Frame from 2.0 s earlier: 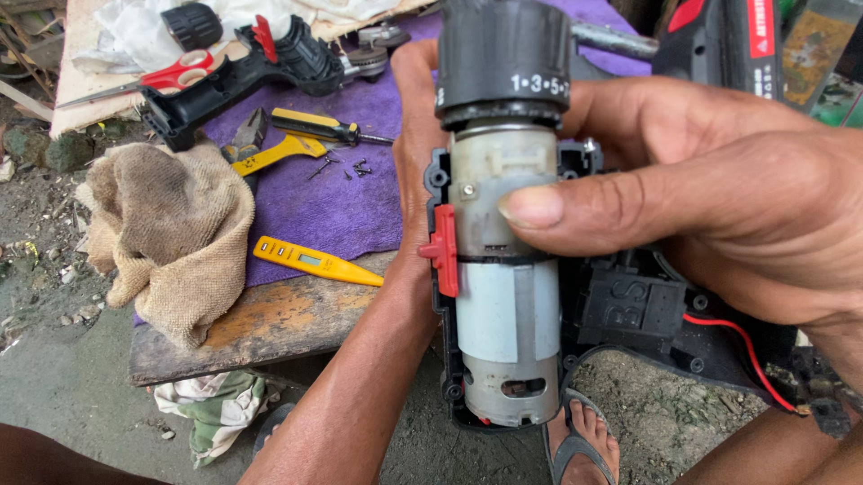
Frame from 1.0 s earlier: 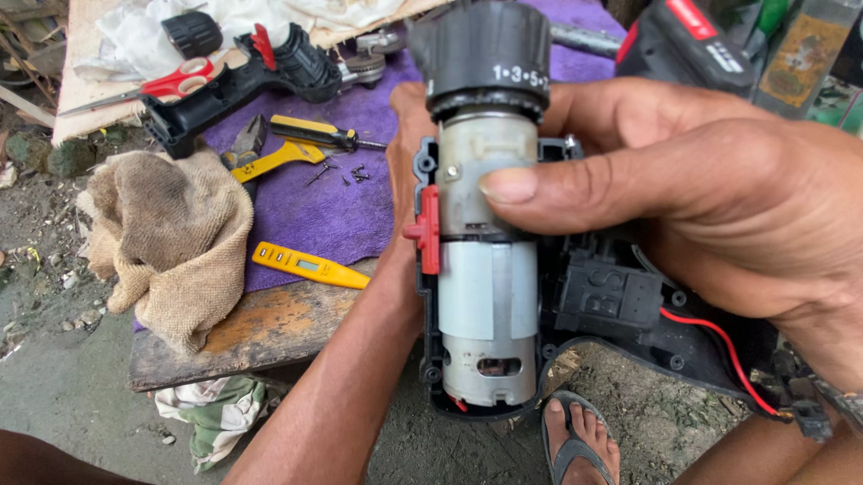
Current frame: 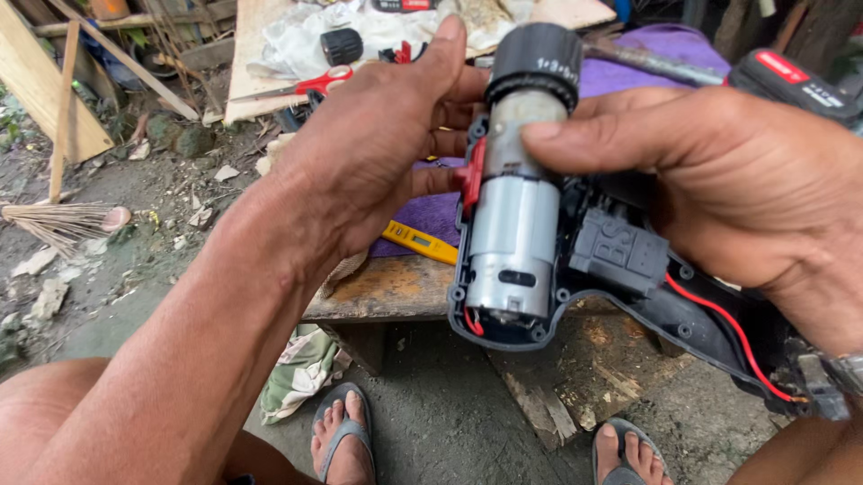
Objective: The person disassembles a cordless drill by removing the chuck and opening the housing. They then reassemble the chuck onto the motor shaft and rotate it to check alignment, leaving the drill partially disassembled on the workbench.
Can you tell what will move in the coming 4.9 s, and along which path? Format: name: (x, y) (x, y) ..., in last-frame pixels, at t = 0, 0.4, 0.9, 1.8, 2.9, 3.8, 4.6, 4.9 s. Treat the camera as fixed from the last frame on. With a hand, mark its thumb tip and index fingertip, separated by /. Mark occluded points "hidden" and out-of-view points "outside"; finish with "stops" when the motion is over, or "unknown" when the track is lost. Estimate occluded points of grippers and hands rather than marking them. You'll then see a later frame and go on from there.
open drill housing half with motor and gearbox: (587, 240) (548, 259) (494, 255) (494, 265) (508, 277) (510, 272) (509, 257) (500, 254)
black numbered torque collar: (537, 65) (496, 102) (440, 100) (429, 110) (451, 149) (454, 134) (452, 125) (453, 123)
left hand: (458, 21)/(514, 101) (499, 55)/(506, 140) (437, 45)/(472, 112) (401, 56)/(446, 108) (434, 108)/(466, 156) (425, 91)/(464, 146) (426, 77)/(467, 130) (426, 81)/(484, 102)
right hand: (551, 136)/(505, 158) (493, 178)/(491, 165) (426, 185)/(434, 202) (418, 214)/(419, 199) (441, 235)/(450, 217) (433, 230)/(445, 221) (455, 196)/(450, 222) (448, 190)/(436, 208)

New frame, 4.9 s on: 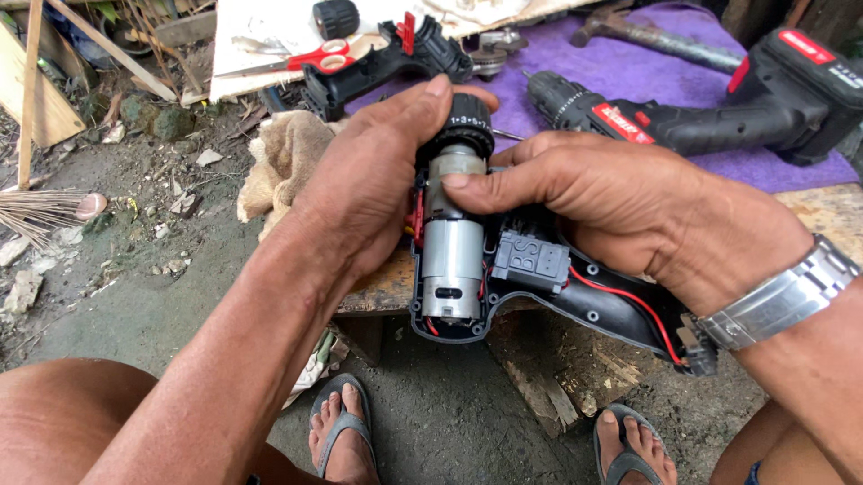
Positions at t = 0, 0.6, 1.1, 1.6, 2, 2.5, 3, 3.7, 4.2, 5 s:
open drill housing half with motor and gearbox: (507, 251) (517, 251) (527, 245) (534, 228) (529, 229) (520, 232) (536, 199) (599, 207) (756, 235) (686, 236)
black numbered torque collar: (462, 121) (473, 129) (485, 115) (495, 87) (489, 89) (502, 102) (557, 61) (616, 21) (710, 19) (644, 16)
left hand: (438, 79)/(494, 102) (452, 91)/(496, 114) (457, 81)/(487, 93) (458, 62)/(495, 93) (448, 65)/(484, 107) (462, 83)/(493, 104) (419, 57)/(443, 92) (514, 60)/(544, 64) (598, 77)/(634, 10) (571, 46)/(613, 32)
right hand: (458, 186)/(444, 205) (461, 196)/(458, 221) (471, 184)/(461, 198) (485, 153)/(451, 104) (473, 150)/(446, 114) (484, 162)/(479, 127) (515, 99)/(511, 80) (680, 108)/(547, 86) (792, 87)/(719, 144) (768, 116)/(576, 143)

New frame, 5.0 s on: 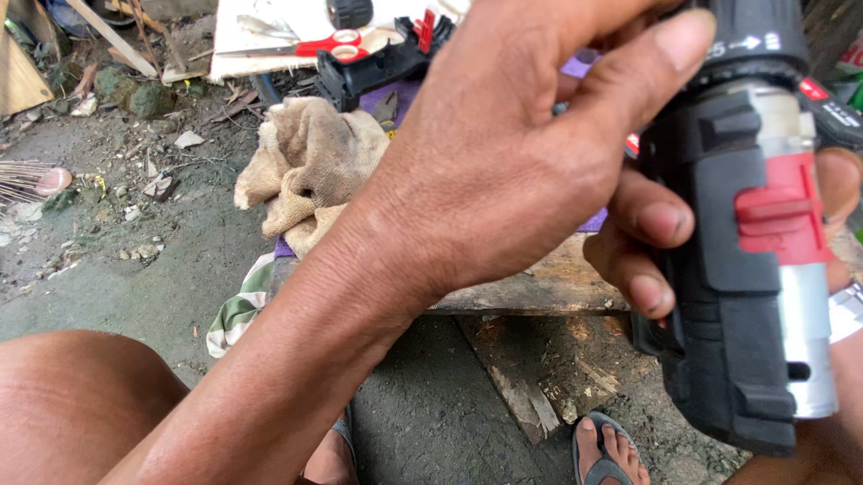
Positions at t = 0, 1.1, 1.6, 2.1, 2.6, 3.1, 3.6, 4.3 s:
open drill housing half with motor and gearbox: (735, 263) (608, 276) (588, 278) (581, 284) (580, 279) (589, 281) stops
black numbered torque collar: (742, 38) (570, 118) (556, 128) (540, 124) (542, 137) (547, 145) (538, 144) (547, 153)
left hand: (665, 58)/(696, 49) (570, 74)/(550, 113) (553, 95)/(571, 125) (523, 78)/(564, 102) (531, 94)/(569, 115) (537, 104)/(565, 73) (531, 100)/(559, 135) (541, 124)/(547, 163)
right hand: (841, 155)/(629, 157) (573, 220)/(547, 191) (532, 231)/(546, 210) (517, 239)/(517, 215) (511, 227)/(535, 221) (518, 241)/(497, 204) (516, 244)/(500, 216) (510, 238)/(511, 223)

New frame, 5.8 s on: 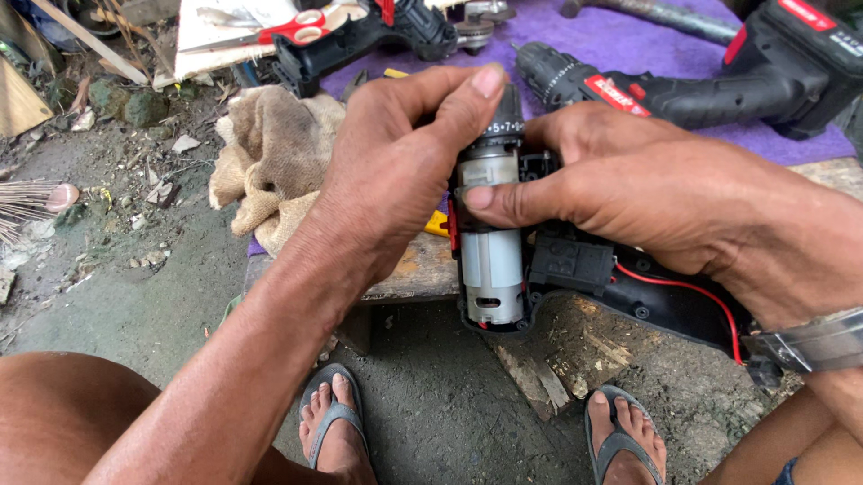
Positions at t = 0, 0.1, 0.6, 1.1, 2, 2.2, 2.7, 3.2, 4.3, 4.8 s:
open drill housing half with motor and gearbox: (547, 256) (547, 254) (541, 250) (547, 248) (544, 253) (539, 254) (546, 244) (545, 245) (535, 177) (508, 206)
black numbered torque collar: (498, 115) (497, 114) (495, 101) (494, 96) (495, 104) (495, 104) (490, 87) (495, 91) (574, 10) (564, 58)
left hand: (496, 79)/(512, 98) (494, 77)/(510, 95) (477, 64)/(489, 102) (479, 54)/(522, 74) (481, 62)/(514, 59) (495, 68)/(514, 52) (467, 57)/(511, 50) (477, 60)/(519, 53) (518, 108)/(508, 173) (504, 142)/(495, 169)
right hand: (456, 209)/(460, 193) (474, 210)/(485, 199) (456, 202)/(457, 189) (467, 192)/(477, 192) (454, 195)/(478, 196) (467, 199)/(494, 191) (455, 185)/(458, 176) (474, 186)/(480, 172) (521, 55)/(530, 23) (518, 104)/(525, 87)

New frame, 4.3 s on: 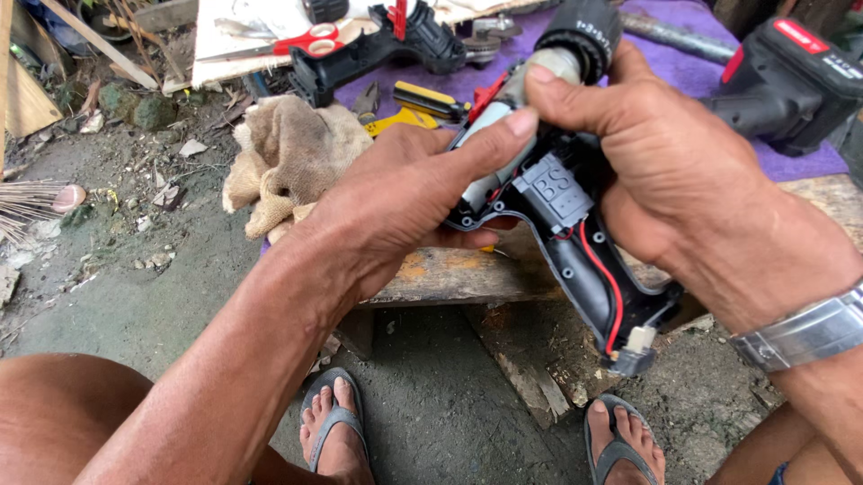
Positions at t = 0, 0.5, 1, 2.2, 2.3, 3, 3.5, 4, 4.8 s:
open drill housing half with motor and gearbox: (543, 186) (518, 213) (495, 225) (521, 234) (518, 233) (511, 227) (504, 230) (513, 235) (515, 236)
black numbered torque collar: (583, 32) (574, 76) (557, 83) (624, 81) (619, 80) (619, 87) (629, 88) (634, 86) (652, 84)
left hand: (530, 121)/(516, 183) (516, 151)/(505, 178) (500, 169)/(495, 161) (525, 168)/(518, 179) (519, 164)/(513, 178) (517, 164)/(495, 168) (523, 178)/(509, 123) (531, 186)/(486, 156) (536, 175)/(495, 113)
right hand: (533, 72)/(541, 43) (530, 117)/(536, 101) (593, 68)/(546, 101) (642, 41)/(613, 62) (639, 41)/(604, 62) (643, 56)/(600, 59) (642, 50)/(593, 63) (642, 43)/(606, 72) (639, 34)/(600, 62)

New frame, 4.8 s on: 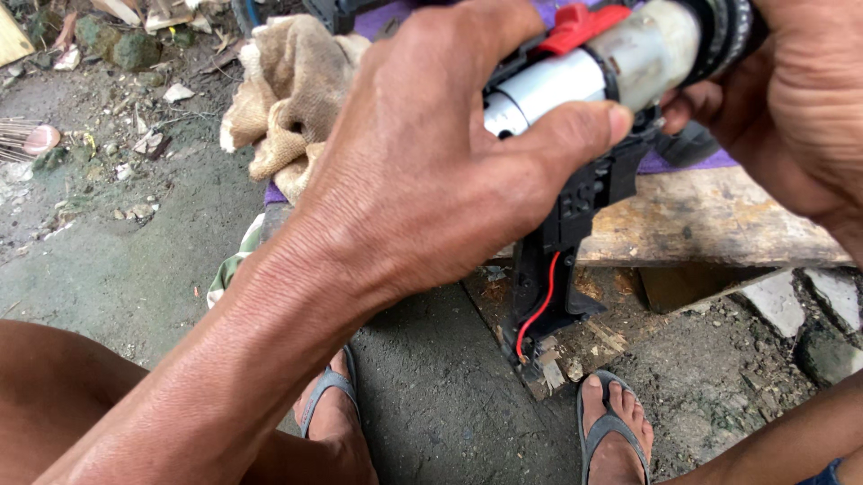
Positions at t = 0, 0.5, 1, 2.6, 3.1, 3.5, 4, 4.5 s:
open drill housing half with motor and gearbox: (573, 186) (567, 187) (564, 192) (561, 176) (558, 175) (548, 187) (547, 176) (549, 184)
black numbered torque collar: (725, 30) (705, 37) (694, 36) hidden (687, 25) (708, 26) (704, 25) (700, 27)
left hand: (619, 108)/(566, 32) (614, 116)/(577, 78) (589, 111)/(555, 95) (579, 84)/(546, 115) (576, 88)/(553, 93) (572, 109)/(544, 107) (582, 103)/(546, 43) (585, 99)/(557, 76)
right hand: outside/(664, 2) outside/(656, 25) (737, 10)/(696, 44) unknown

